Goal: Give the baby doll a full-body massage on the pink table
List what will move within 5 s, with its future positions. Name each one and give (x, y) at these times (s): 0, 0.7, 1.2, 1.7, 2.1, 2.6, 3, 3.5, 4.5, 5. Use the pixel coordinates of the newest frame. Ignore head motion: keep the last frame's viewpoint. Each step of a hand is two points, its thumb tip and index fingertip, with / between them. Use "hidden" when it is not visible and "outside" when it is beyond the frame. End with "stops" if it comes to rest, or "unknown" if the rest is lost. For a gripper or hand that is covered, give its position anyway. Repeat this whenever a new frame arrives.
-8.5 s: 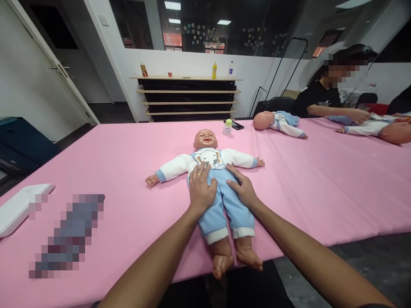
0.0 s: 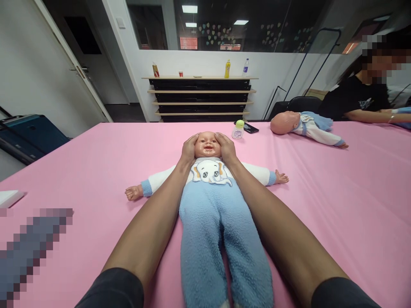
right hand: (218, 134)/(216, 134) (206, 154)/(219, 132) (208, 152)/(221, 133) (211, 150)/(220, 134) (215, 147)/(219, 133) (213, 151)/(217, 133) (216, 147)/(218, 134) (214, 151)/(219, 133) (212, 151)/(219, 134) (217, 145)/(218, 134)

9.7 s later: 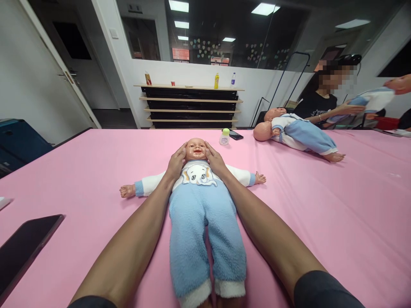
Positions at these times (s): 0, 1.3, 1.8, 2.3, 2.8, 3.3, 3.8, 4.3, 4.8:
left hand: (190, 150)/(189, 142) (194, 153)/(188, 142) (192, 152)/(188, 142) (192, 152)/(188, 142) (196, 156)/(188, 142) (193, 153)/(187, 143) (194, 153)/(188, 143) (187, 151)/(188, 147) (183, 167)/(179, 168)
right hand: (206, 149)/(206, 141) (202, 154)/(206, 141) (205, 150)/(205, 141) (206, 149)/(205, 141) (201, 155)/(207, 141) (203, 152)/(207, 141) (204, 151)/(206, 141) (211, 150)/(207, 146) (222, 167)/(225, 172)

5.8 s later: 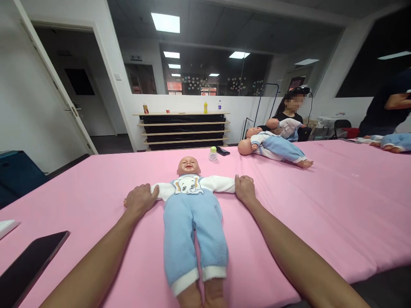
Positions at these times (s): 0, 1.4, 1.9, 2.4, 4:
left hand: (158, 187)/(150, 193) (137, 181)/(137, 185) (153, 181)/(147, 180) (152, 180)/(145, 179) (175, 190)/(176, 179)
right hand: (238, 176)/(237, 183) (233, 171)/(234, 171) (228, 174)/(232, 170) (232, 172)/(237, 168) (215, 153)/(217, 147)

